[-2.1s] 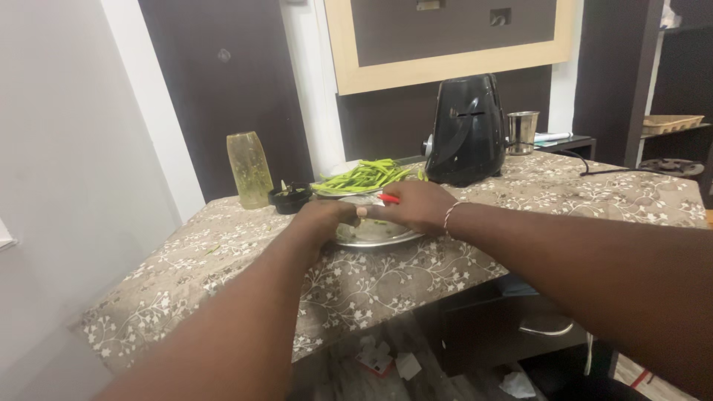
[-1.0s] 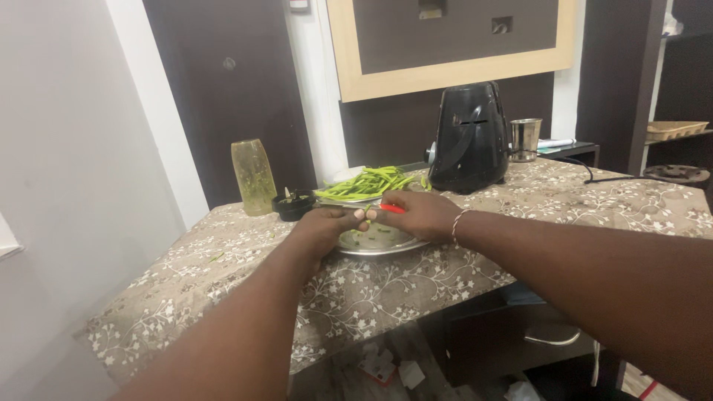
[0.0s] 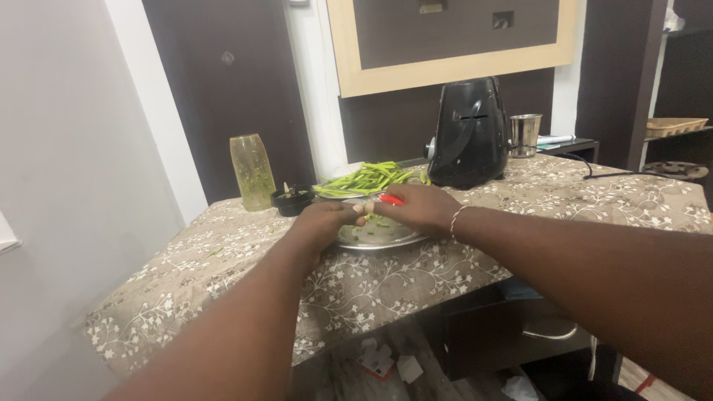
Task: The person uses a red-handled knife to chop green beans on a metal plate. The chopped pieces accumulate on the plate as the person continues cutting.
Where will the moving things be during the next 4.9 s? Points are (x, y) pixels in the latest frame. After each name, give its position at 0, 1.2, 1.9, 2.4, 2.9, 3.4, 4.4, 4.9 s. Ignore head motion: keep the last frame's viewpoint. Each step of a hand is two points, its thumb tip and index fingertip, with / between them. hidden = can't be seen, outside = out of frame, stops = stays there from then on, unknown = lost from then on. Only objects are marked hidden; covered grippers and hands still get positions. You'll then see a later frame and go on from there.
right hand: (375, 207)/(397, 213) (368, 211)/(387, 213) (367, 209)/(398, 225) (386, 210)/(389, 213) (369, 219)/(391, 212) (364, 213)/(382, 214) stops

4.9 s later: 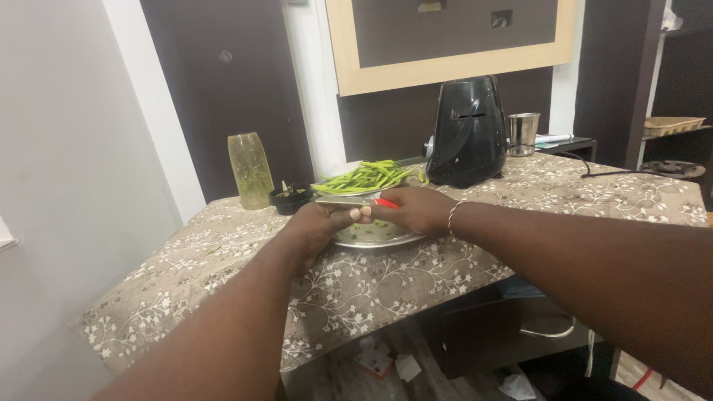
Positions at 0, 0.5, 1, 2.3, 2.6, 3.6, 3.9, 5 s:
left hand: (362, 212)/(365, 215) (359, 213)/(365, 219) (362, 213)/(365, 217) (356, 216)/(362, 220) (357, 211)/(362, 221) (353, 206)/(356, 226) (355, 207)/(359, 223) (360, 211)/(359, 230)
right hand: (368, 208)/(381, 216) (366, 214)/(390, 224) (371, 217)/(394, 209) (369, 229)/(398, 223) (369, 229)/(389, 215) (375, 220)/(381, 207) (364, 220)/(381, 208) (367, 213)/(382, 219)

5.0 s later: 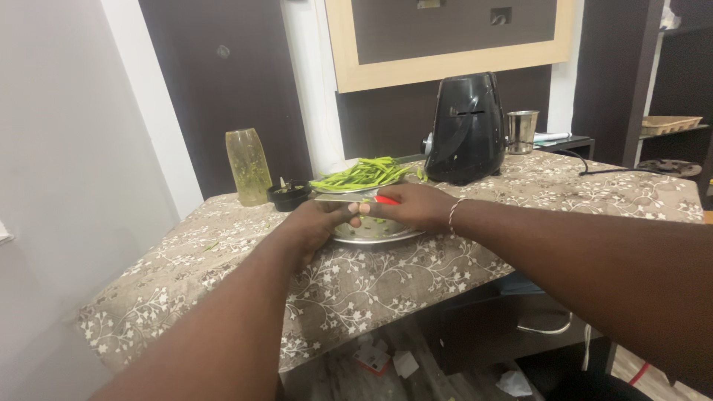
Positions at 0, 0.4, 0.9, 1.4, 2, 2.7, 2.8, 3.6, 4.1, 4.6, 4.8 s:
left hand: (358, 207)/(357, 225) (355, 214)/(353, 222) (356, 204)/(359, 219) (357, 206)/(354, 224) (351, 206)/(356, 211) (360, 209)/(360, 222) (362, 209)/(360, 222) (361, 210)/(362, 223) (366, 217)/(360, 228) stops
right hand: (365, 208)/(380, 215) (362, 210)/(381, 218) (362, 224)/(388, 216) (362, 218)/(378, 212) (363, 217)/(388, 222) (375, 215)/(375, 210) (374, 215)/(373, 211) (376, 207)/(383, 209) (380, 216)/(375, 217) (375, 221)/(380, 222) (378, 224)/(378, 219)

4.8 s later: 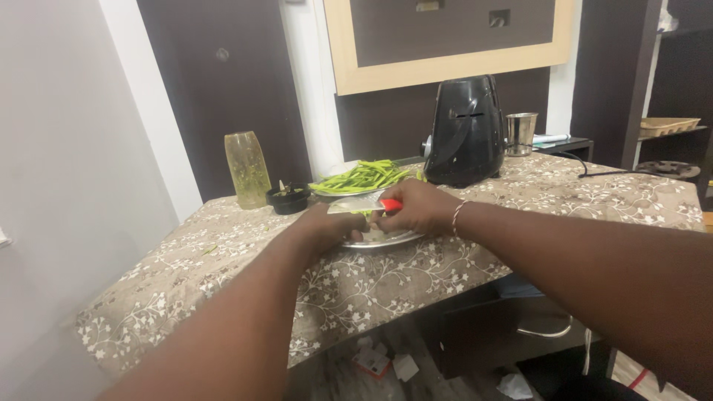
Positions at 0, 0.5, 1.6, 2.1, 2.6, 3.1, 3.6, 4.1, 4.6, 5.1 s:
red-handled knife: (380, 205) (374, 216) (391, 152) (375, 157) (371, 174) (382, 157) (415, 159) (436, 170) (433, 166) (415, 195)
round metal plate: (373, 231) (373, 231) (373, 231) (373, 231) (373, 231) (373, 231) (375, 221) (349, 228) (334, 234) (320, 231)
left hand: (364, 224)/(358, 234) (378, 224)/(362, 237) (369, 199)/(360, 196) (359, 193)/(357, 204) (369, 193)/(360, 208) (356, 198)/(353, 204) (328, 218)/(319, 219) (292, 228)/(285, 231) (348, 213)/(334, 211) (320, 238)/(311, 228)
right hand: (378, 229)/(378, 224) (380, 232)/(378, 215) (375, 193)/(393, 186) (368, 195)/(372, 191) (373, 206)/(381, 200) (373, 190)/(372, 189) (409, 178)/(416, 177) (426, 190)/(429, 191) (427, 186)/(428, 189) (417, 212)/(419, 203)

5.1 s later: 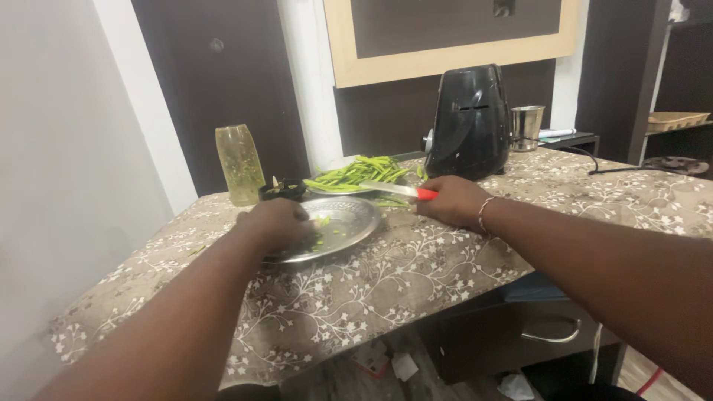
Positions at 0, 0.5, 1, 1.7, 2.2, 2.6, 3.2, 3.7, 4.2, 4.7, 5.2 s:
red-handled knife: (414, 192) (454, 149) (464, 147) (467, 146) (479, 144) stops
round metal plate: (314, 229) (296, 230) (296, 230) (306, 230) (336, 231) (348, 231) stops
long whole green bean: (408, 200) (412, 187) (423, 187) (406, 192) (415, 183) (415, 186) stops
left hand: (314, 237)/(305, 225) (319, 203)/(319, 199) (424, 222)/(428, 205) (369, 239)/(329, 237) (415, 225)/(395, 230) (370, 228)/(366, 233) (370, 195)/(366, 220) (376, 196)/(378, 223) (364, 214)/(365, 233) (353, 198)/(335, 243) (352, 204)/(336, 237)
right hand: (416, 209)/(419, 200) (440, 181)/(437, 177) (435, 180)/(435, 171) (436, 179)/(435, 172) (444, 174)/(443, 166) stops

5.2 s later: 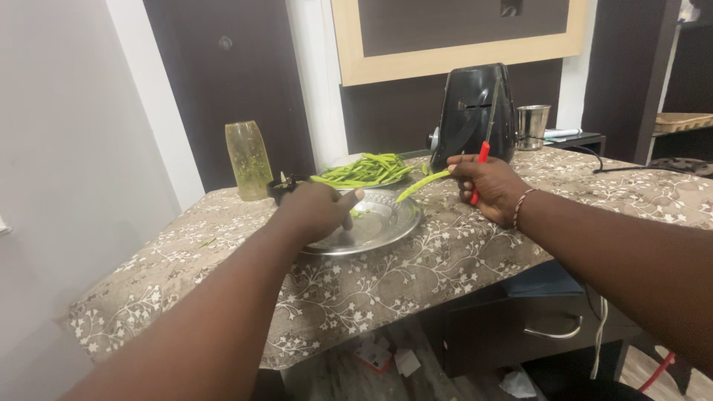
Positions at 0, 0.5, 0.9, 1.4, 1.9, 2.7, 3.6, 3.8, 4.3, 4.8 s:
red-handled knife: (487, 140) (485, 140) (459, 150) (464, 150) (453, 149) (417, 184) (413, 208) (410, 212) (402, 217) (411, 219)
round metal plate: (352, 222) (376, 219) stops
long whole green bean: (421, 183) (420, 185) (404, 205) (375, 219) stops
left hand: (360, 195)/(344, 228) (345, 206)/(342, 201) (398, 202)/(390, 198) (360, 229)/(366, 217) (362, 232)/(374, 225) (369, 227)/(365, 220) (366, 226)/(363, 223) (368, 225)/(364, 222) (369, 230)/(365, 223) (372, 227)/(354, 222)
right hand: (452, 169)/(450, 163) (449, 169)/(450, 161) (432, 185)/(431, 179) (431, 164)/(434, 165) (437, 162)/(457, 159) (425, 195)/(426, 186) (430, 208)/(423, 207) (423, 212)/(415, 209) (423, 222)/(415, 220) (429, 220)/(427, 219)

